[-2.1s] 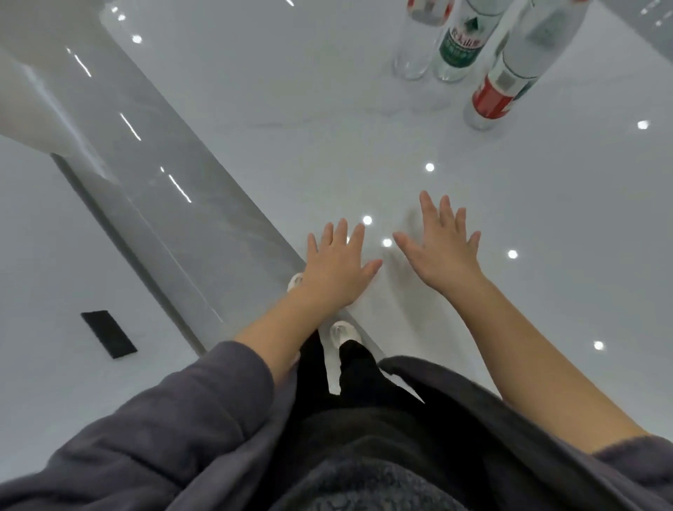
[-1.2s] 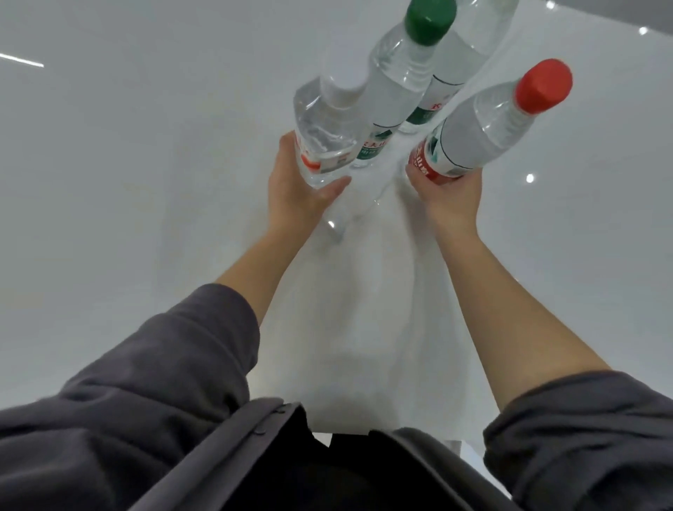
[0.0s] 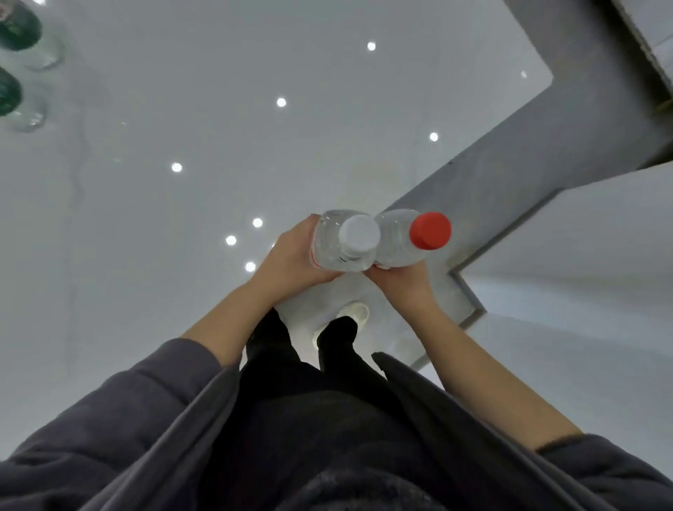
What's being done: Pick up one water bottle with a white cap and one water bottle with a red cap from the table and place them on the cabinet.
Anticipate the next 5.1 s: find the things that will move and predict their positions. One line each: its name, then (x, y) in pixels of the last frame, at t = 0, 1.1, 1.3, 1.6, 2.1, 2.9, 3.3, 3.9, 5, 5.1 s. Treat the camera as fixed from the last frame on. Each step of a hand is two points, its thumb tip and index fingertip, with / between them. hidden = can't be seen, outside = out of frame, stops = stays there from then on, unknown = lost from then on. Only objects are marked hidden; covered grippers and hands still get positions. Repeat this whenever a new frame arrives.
white-capped water bottle: (341, 240) hidden hidden hidden hidden hidden hidden outside outside outside
red-capped water bottle: (403, 238) hidden hidden hidden hidden hidden hidden outside outside outside

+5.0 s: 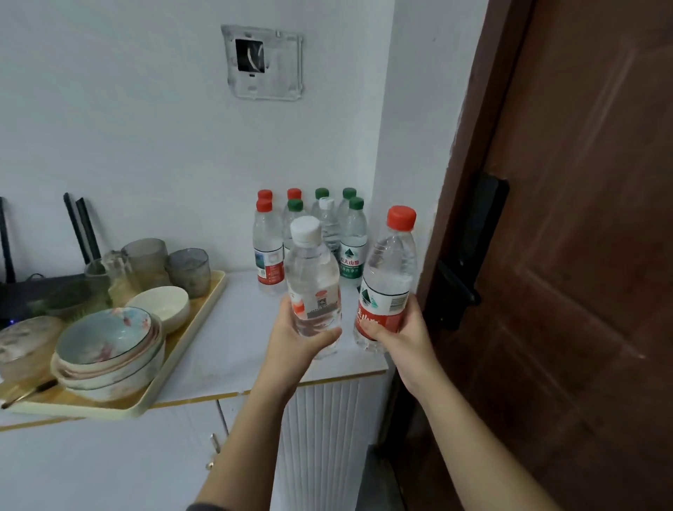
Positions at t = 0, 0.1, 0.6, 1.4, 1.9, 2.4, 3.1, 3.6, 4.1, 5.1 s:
white-capped water bottle: (313, 284) (307, 285) (326, 269) (330, 256) (330, 258) (330, 258) hidden hidden hidden hidden
red-capped water bottle: (386, 280) (379, 275) (361, 271) (360, 256) (359, 256) (359, 256) hidden hidden hidden hidden
left hand: (339, 337)/(318, 300) (336, 329)/(323, 300) (341, 304)/(327, 280) (342, 288)/(323, 268) (325, 332)/(287, 310) (318, 476)/(261, 463) outside unknown
right hand: (359, 325)/(383, 289) (354, 317)/(376, 287) (344, 308)/(359, 285) (347, 292)/(357, 272) (345, 328)/(361, 296) (335, 448)/(327, 389) outside unknown

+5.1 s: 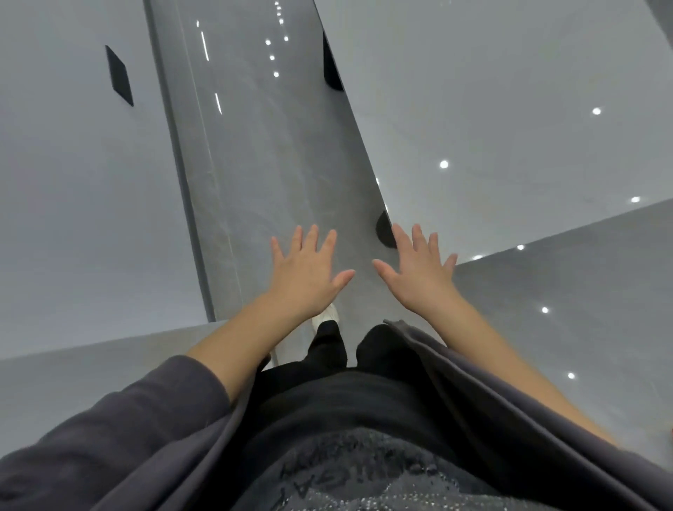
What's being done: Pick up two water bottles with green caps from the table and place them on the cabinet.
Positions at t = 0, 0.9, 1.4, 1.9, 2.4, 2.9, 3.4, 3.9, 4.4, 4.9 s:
green-capped water bottle: hidden outside outside outside outside outside (330, 52) (217, 114) hidden hidden
green-capped water bottle: hidden outside outside outside outside outside (299, 61) (69, 119) hidden hidden
left hand: (352, 265)/(330, 225) (309, 37)/(299, 18) outside outside outside outside (303, 10)/(331, 19) (167, 52)/(195, 61) unknown
right hand: (377, 258)/(397, 222) (363, 53)/(388, 40) outside outside outside outside (293, 43)/(299, 59) (147, 95)/(127, 136) unknown

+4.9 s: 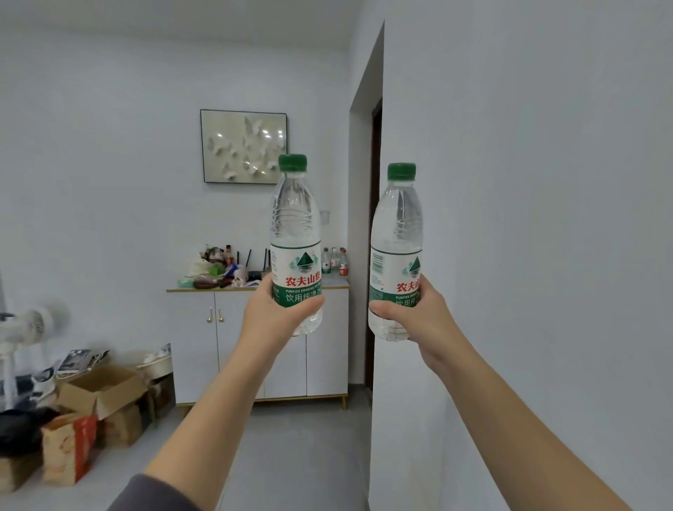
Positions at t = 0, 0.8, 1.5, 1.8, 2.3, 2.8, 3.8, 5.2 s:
green-capped water bottle: (297, 245) (303, 241) (310, 235) (307, 235) (301, 229) (303, 239) (316, 263) (318, 266)
green-capped water bottle: (396, 253) (358, 247) (352, 242) (347, 245) (332, 230) (334, 241) (330, 261) (327, 264)
left hand: (323, 298)/(301, 271) (321, 276)/(306, 259) (323, 258)/(312, 247) (318, 254)/(310, 246) (310, 247)/(304, 240) (310, 253)/(305, 248) (320, 274)/(316, 271) (320, 277)/(317, 274)
right hand: (370, 307)/(385, 275) (338, 281)/(353, 259) (339, 264)/(349, 250) (336, 263)/(345, 251) (323, 247)/(331, 238) (326, 256)/(333, 247) (325, 273)/(332, 267) (326, 274)/(332, 277)

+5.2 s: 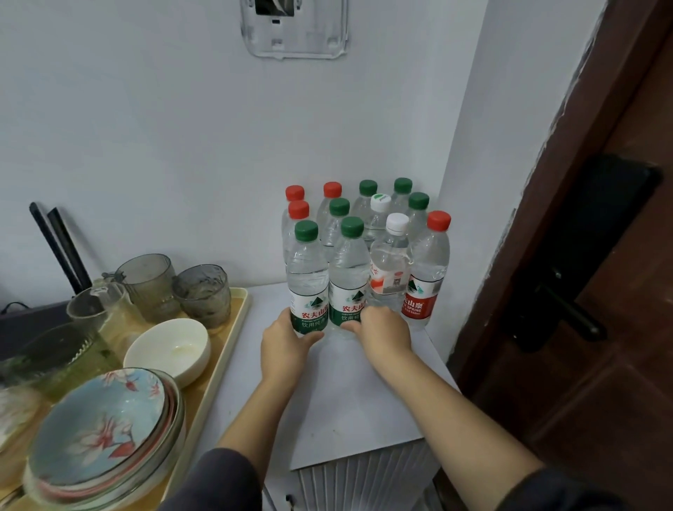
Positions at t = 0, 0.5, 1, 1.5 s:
left hand: (321, 334)/(303, 316) (333, 317)/(302, 278) (335, 313)/(309, 277) (315, 236)/(266, 209)
right hand: (344, 319)/(368, 323) (386, 303)/(443, 278) (366, 304)/(436, 267) (387, 263)/(446, 217)

